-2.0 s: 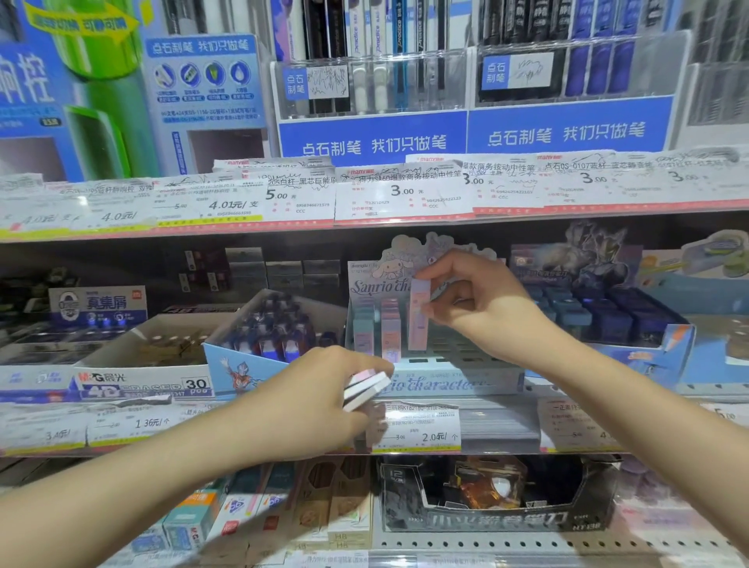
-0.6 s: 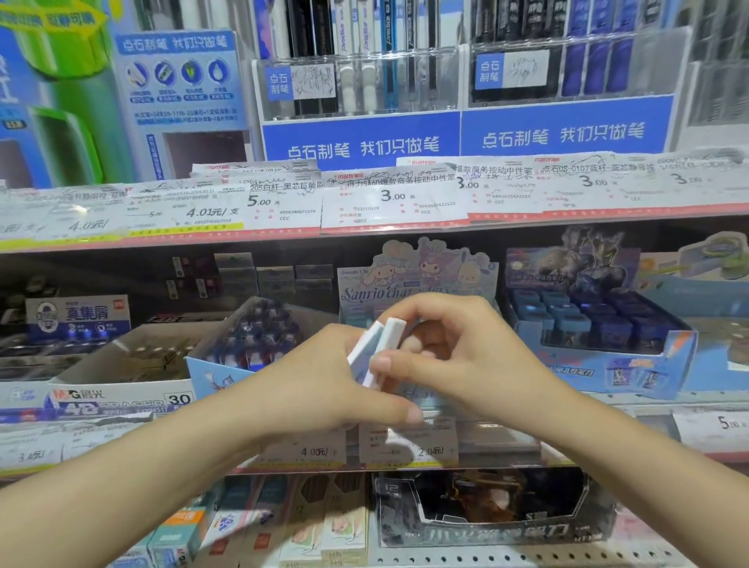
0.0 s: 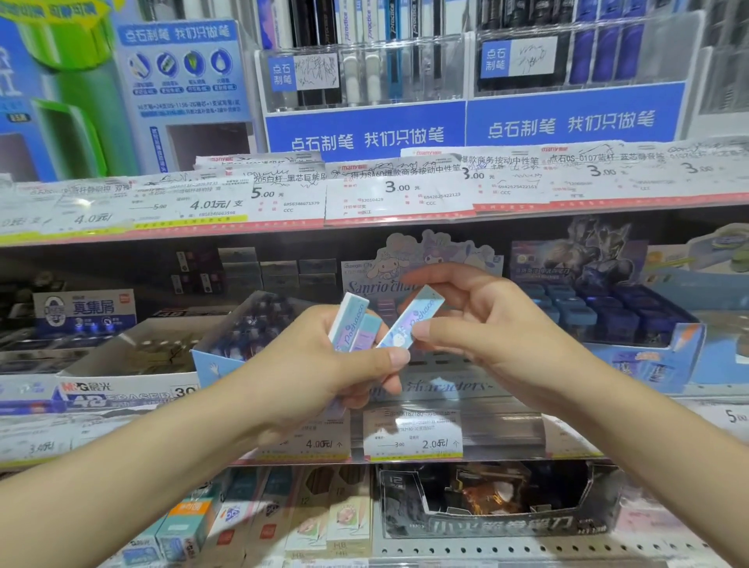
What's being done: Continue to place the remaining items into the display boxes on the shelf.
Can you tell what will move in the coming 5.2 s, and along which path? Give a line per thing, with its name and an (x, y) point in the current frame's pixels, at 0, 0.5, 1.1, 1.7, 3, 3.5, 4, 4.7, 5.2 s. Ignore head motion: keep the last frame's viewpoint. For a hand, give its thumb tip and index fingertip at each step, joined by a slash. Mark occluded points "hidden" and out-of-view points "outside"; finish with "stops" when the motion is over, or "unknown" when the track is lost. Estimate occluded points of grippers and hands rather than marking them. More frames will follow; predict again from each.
blue stick eraser with pink end: (410, 321) (407, 323) (415, 328) (416, 336) stops
blue stick eraser with pink end: (348, 323) (334, 305) (366, 394) (359, 389) (386, 278) (405, 329) (447, 299) (435, 305) (433, 312)
purple stick eraser with teal end: hidden hidden hidden hidden (348, 325) (356, 301) hidden hidden hidden
pastel stick eraser with pink end: hidden hidden hidden hidden (338, 354) (338, 297) (392, 402) (391, 395) (389, 393)
left hand: (410, 354)/(402, 359) (388, 315)/(373, 346) (359, 389)/(406, 358) (346, 379)/(394, 366) (399, 307)/(399, 303) (402, 300)/(393, 342) (375, 400)/(398, 396) (363, 399)/(392, 397) (362, 404)/(389, 402)
right hand: (414, 331)/(396, 284) (407, 339)/(393, 279) (414, 334)/(404, 290) (420, 328)/(411, 331) (412, 288)/(415, 278) (396, 339)/(381, 269) (438, 296)/(438, 267) (435, 290)/(426, 287) (434, 304)/(419, 299)

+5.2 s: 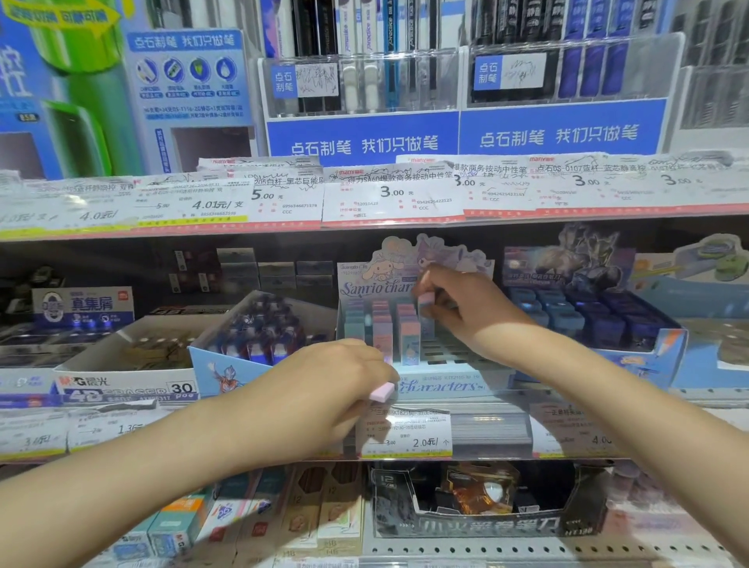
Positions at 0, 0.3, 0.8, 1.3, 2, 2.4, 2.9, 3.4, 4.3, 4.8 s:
purple stick eraser with teal end: hidden hidden (358, 318) (354, 327) (454, 293) (433, 308) (428, 321) (430, 326) hidden hidden
pastel stick eraser with pink end: (382, 392) (381, 392) (345, 311) (341, 332) (375, 391) (374, 389) (371, 388) (369, 349) (439, 310) (431, 315)
left hand: (354, 402)/(381, 400) (360, 398)/(381, 405) (395, 319)/(394, 344) (403, 347)/(403, 361) (364, 385)/(388, 386) (371, 388)/(394, 386) (375, 382)/(399, 380) (398, 342)/(412, 359) (376, 421)/(396, 381) (361, 414)/(398, 384)
right hand: (428, 306)/(413, 302) (435, 308)/(419, 302) (413, 297)/(392, 279) (362, 315)/(360, 315) (455, 261)/(431, 254) (435, 283)/(414, 274) (433, 303)/(422, 296) (434, 297)/(408, 280) (436, 281)/(428, 278) (425, 287)/(414, 276)

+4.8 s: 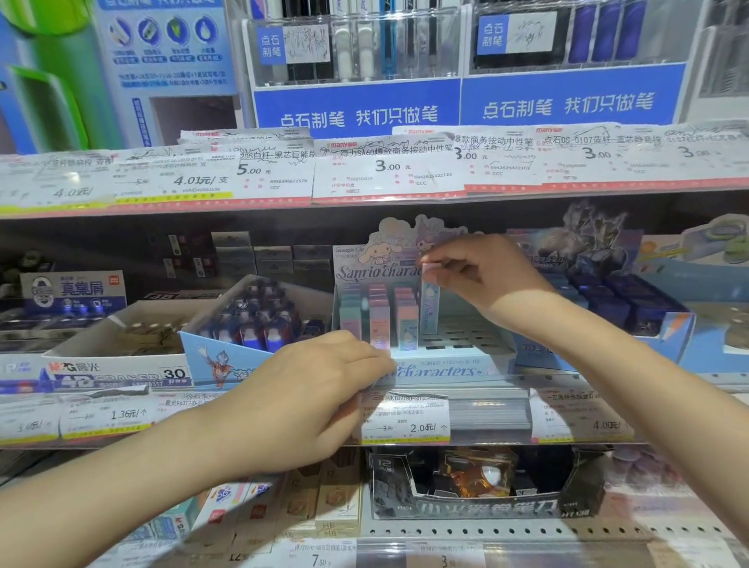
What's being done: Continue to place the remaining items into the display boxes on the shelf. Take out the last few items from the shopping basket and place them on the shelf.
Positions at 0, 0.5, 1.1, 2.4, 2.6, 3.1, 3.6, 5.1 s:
left hand: (357, 399)/(396, 369) (351, 390)/(388, 376) (377, 387)/(398, 359) outside outside outside outside outside
right hand: (423, 269)/(413, 259) (427, 290)/(413, 282) (457, 305)/(428, 273) outside outside outside outside outside

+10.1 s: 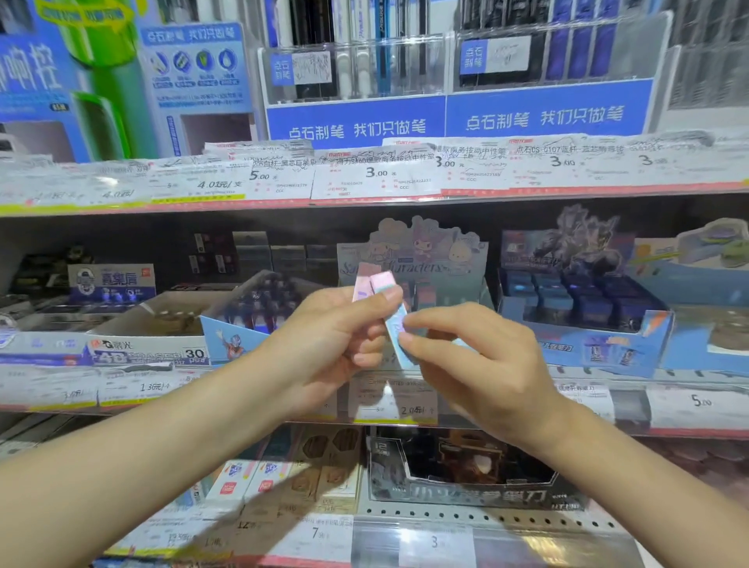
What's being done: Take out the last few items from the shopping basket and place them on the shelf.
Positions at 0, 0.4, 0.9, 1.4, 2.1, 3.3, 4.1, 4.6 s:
blue and pink stick eraser with barcode: (396, 320) (403, 327) (436, 295) (431, 301) (427, 311) hidden (429, 316) (429, 316)
pink and lilac stick eraser: (363, 292) (373, 289) (390, 365) (388, 363) (390, 355) (405, 310) (454, 301) (455, 316)
left hand: (406, 296)/(396, 313) (411, 296)/(410, 325) (394, 369)/(395, 378) (398, 371)/(382, 382) (408, 360)/(392, 367) (399, 312)/(386, 289) (396, 393)/(415, 360) (395, 389)/(403, 369)
right hand: (422, 335)/(404, 325) (388, 343)/(391, 276) (425, 309)/(431, 259) (424, 315)/(427, 275) (442, 301)/(417, 294) (415, 330)/(408, 308) (451, 299)/(448, 269) (456, 315)/(445, 298)

